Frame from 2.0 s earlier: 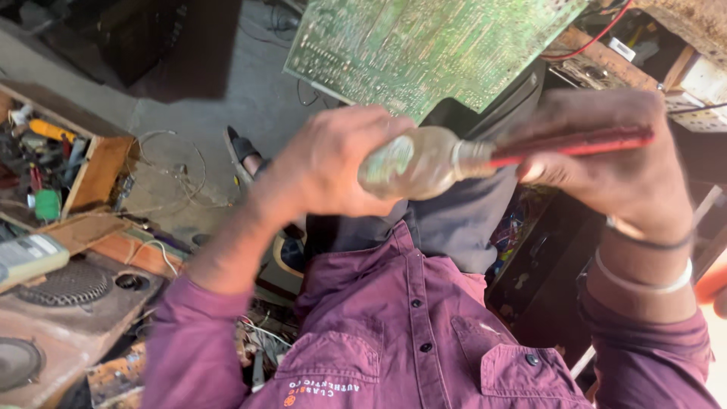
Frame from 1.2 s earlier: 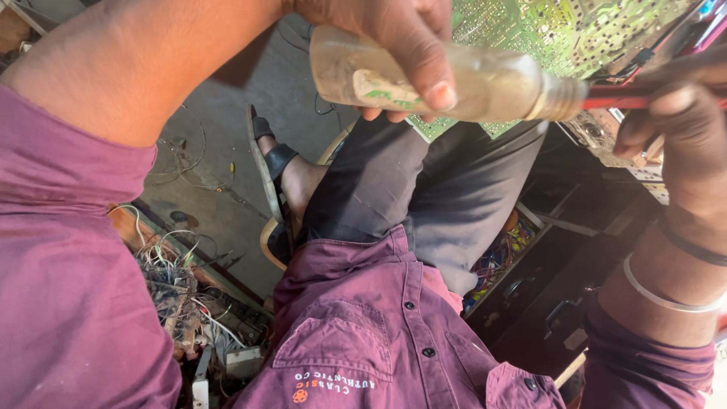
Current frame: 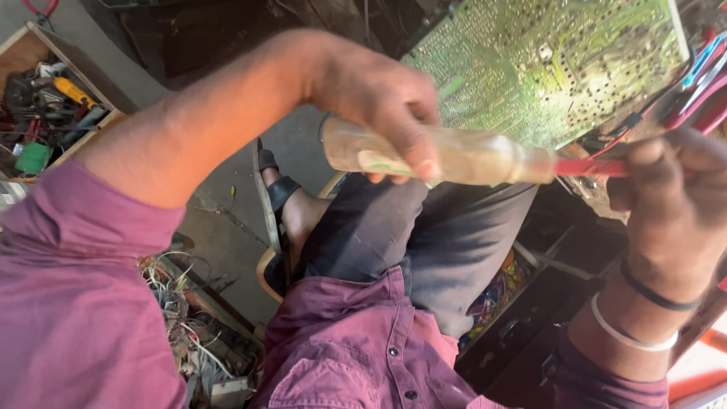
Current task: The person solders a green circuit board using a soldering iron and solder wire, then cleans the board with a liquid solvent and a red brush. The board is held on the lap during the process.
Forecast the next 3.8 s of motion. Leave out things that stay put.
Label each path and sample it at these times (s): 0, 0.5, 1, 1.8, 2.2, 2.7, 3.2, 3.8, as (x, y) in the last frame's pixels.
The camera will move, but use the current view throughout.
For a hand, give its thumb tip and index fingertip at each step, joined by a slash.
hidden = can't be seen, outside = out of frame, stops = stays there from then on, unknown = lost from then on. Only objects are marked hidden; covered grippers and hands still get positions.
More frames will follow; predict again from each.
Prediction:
red toothbrush: (591, 167) (613, 132) (522, 134) (504, 99) (487, 134) (476, 144) (474, 151) (456, 139)
clear solvent bottle: (437, 153) (418, 144) (513, 178) (484, 123) (489, 179) (479, 197) (470, 203) (465, 195)
small bottle cap: hidden hidden hidden outside (724, 254) (597, 208) (564, 207) hidden
left hand: (425, 174)/(407, 174) (396, 175)/(406, 166) (509, 241)/(534, 165) (499, 176)/(494, 95) (480, 223)/(508, 164) (470, 230)/(502, 171) (463, 237)/(499, 182) (455, 227)/(477, 168)
right hand: (649, 144)/(620, 160) outside/(684, 162) (605, 163)/(542, 173) outside (717, 267)/outside (596, 228)/(595, 202) (550, 236)/(580, 194) (545, 163)/(561, 174)

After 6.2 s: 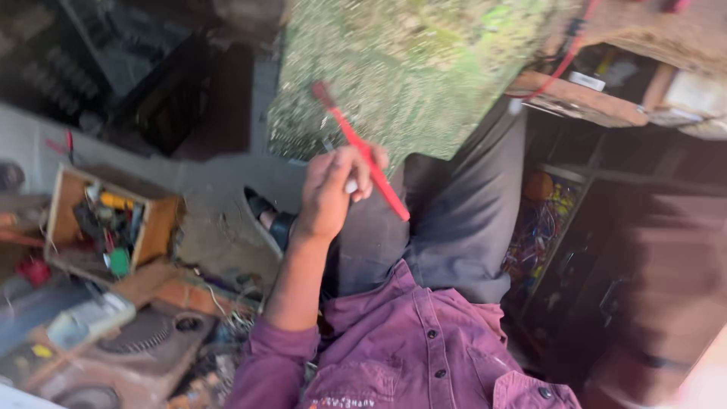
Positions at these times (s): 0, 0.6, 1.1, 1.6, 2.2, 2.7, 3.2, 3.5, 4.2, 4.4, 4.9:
green circuit board: (409, 51) (409, 51) (421, 70) (397, 88) (380, 84) (388, 77) (398, 63) (396, 67) (403, 70) (396, 67) (402, 67)
red toothbrush: (361, 150) (422, 111) (427, 104) (422, 60) (412, 63) (404, 65) (365, 208) (382, 160) (378, 160) (370, 145) (364, 162)
left hand: (340, 153)/(362, 185) (299, 151)/(324, 165) (358, 167)/(360, 178) (354, 156)/(358, 156) (342, 158)/(353, 169) (334, 158)/(345, 172) (337, 159)/(348, 162) (336, 160)/(341, 152) (342, 163)/(343, 146) (336, 162)/(344, 153) (340, 159)/(351, 171)
right hand: (596, 231)/(614, 201) (429, 148)/(426, 123) (454, 140)/(438, 96) (442, 142)/(414, 104) (449, 126)/(404, 86) (414, 154)/(405, 130) (372, 194)/(365, 123) (393, 187)/(401, 122) (374, 180)/(377, 105) (365, 177)/(365, 103) (368, 162)/(353, 83)

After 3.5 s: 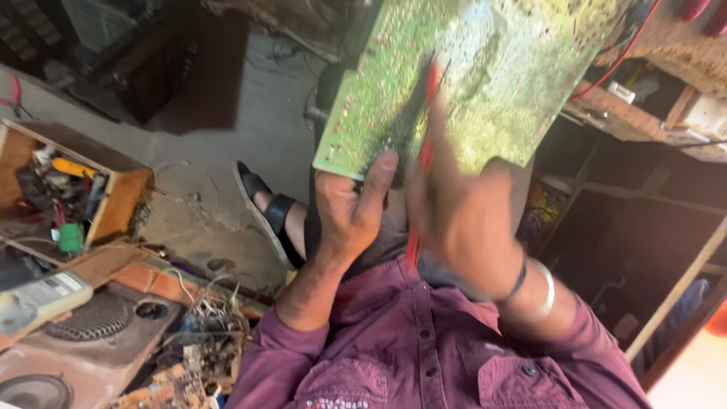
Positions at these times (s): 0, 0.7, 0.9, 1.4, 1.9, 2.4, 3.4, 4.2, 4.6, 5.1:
green circuit board: (471, 68) (478, 72) (467, 68) (471, 69) (458, 79) (448, 90) (456, 79) (440, 87) (448, 75) (461, 77)
red toothbrush: (425, 159) (427, 159) (426, 143) (420, 160) (538, 83) (492, 53) (492, 97) (489, 96) (487, 95) (455, 13)
left hand: (388, 154)/(389, 147) (393, 158)/(393, 141) (383, 156)/(388, 148) (388, 153)/(391, 167) (392, 159)/(394, 159) (406, 172)/(405, 155) (402, 165)/(403, 155) (393, 160)/(393, 156) stops
right hand: (430, 188)/(452, 123) (416, 178)/(438, 103) (411, 175)/(431, 100) (420, 160)/(426, 78) (528, 122)/(537, 69) (517, 98)/(481, 61) (509, 106)/(463, 101) (502, 109)/(482, 87) (487, 94)/(468, 82) (548, 62)/(528, 54)

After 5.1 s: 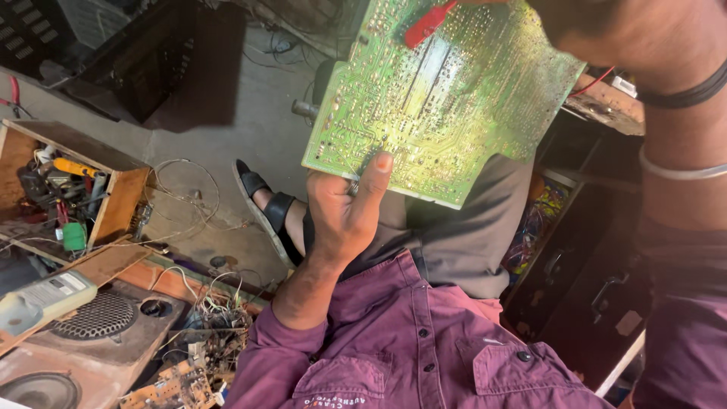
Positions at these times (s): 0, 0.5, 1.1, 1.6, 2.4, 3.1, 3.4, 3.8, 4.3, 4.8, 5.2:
red toothbrush: (449, 9) (451, 16) (455, 15) (443, 19) (449, 41) (439, 53) (426, 74) (440, 48) (440, 30) (433, 28) (510, 121)
left hand: (384, 158)/(387, 153) (392, 159)/(389, 173) (382, 164)/(383, 156) (382, 161)/(382, 175) (386, 159)/(389, 152) (390, 162)/(393, 154) (384, 160)/(386, 151) (388, 158)/(388, 158) (381, 149)/(381, 159) (375, 148)/(376, 172) (368, 128)/(368, 128)
right hand: (541, 59)/(521, 51) (544, 55)/(516, 49) (524, 57)/(484, 57) (534, 47)/(488, 51) (538, 33)/(477, 43) (538, 44)/(489, 51) (548, 32)/(520, 31) (539, 58)/(518, 50) (501, 67)/(463, 60) (485, 51)/(446, 43) (519, 127)/(520, 85)

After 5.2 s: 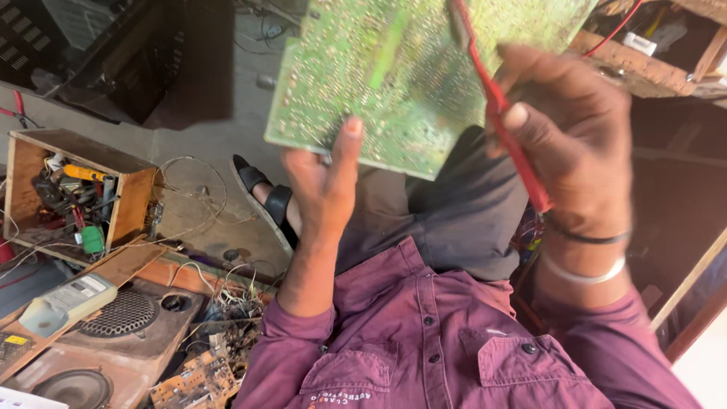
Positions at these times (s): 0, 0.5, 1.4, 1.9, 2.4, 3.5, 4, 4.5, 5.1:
green circuit board: (426, 51) (422, 62) (433, 56) (396, 66) (401, 53) (421, 51) (432, 47) (431, 38) (442, 41)
red toothbrush: (500, 108) (473, 145) (412, 66) (413, 48) (414, 30) (439, 11) (402, 63) (400, 56) (448, 130)
left hand: (351, 125)/(353, 124) (360, 125)/(360, 127) (364, 131)/(367, 132) (341, 132)/(349, 148) (353, 129)/(358, 127) (369, 130)/(367, 123) (371, 131)/(368, 117) (380, 136)/(381, 116) (374, 130)/(376, 125)
right hand: (509, 114)/(509, 67) (477, 161)/(476, 114) (447, 120)/(417, 64) (447, 86)/(432, 21) (443, 97)/(425, 50) (442, 110)/(435, 52) (420, 146)/(417, 79) (418, 154)/(420, 85) (446, 160)/(452, 86)

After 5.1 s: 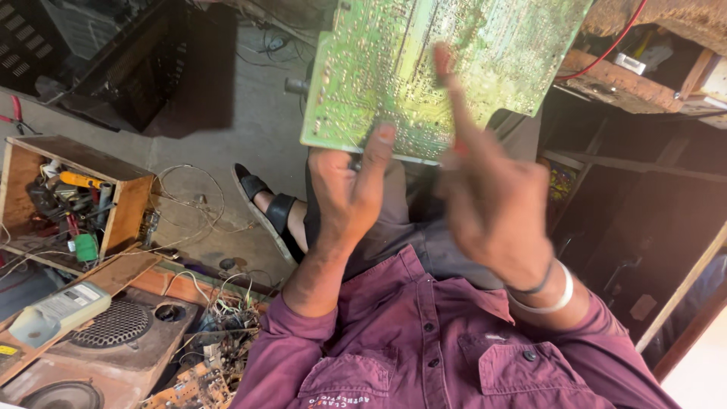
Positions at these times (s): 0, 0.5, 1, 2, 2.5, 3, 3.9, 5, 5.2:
green circuit board: (449, 45) (442, 54) (442, 45) (435, 46) (440, 33) (435, 34) (442, 31) (416, 35) (414, 34)
red toothbrush: (457, 131) (431, 50) (447, 48) (458, 40) (440, 42) outside (426, 10) outside outside
left hand: (384, 131)/(385, 127) (388, 138)/(385, 122) (386, 140)/(386, 121) (382, 131)/(384, 125) (380, 129)/(381, 156) (378, 134)/(383, 155) (380, 133)/(379, 141) (366, 134)/(372, 148) (366, 134)/(371, 142)
right hand: (455, 160)/(461, 87) (438, 139)/(441, 70) (445, 145)/(447, 80) (467, 117)/(476, 37) (454, 109)/(461, 24) (468, 106)/(465, 25) (465, 70)/outside (524, 28)/(483, 5) (509, 38)/(469, 17)

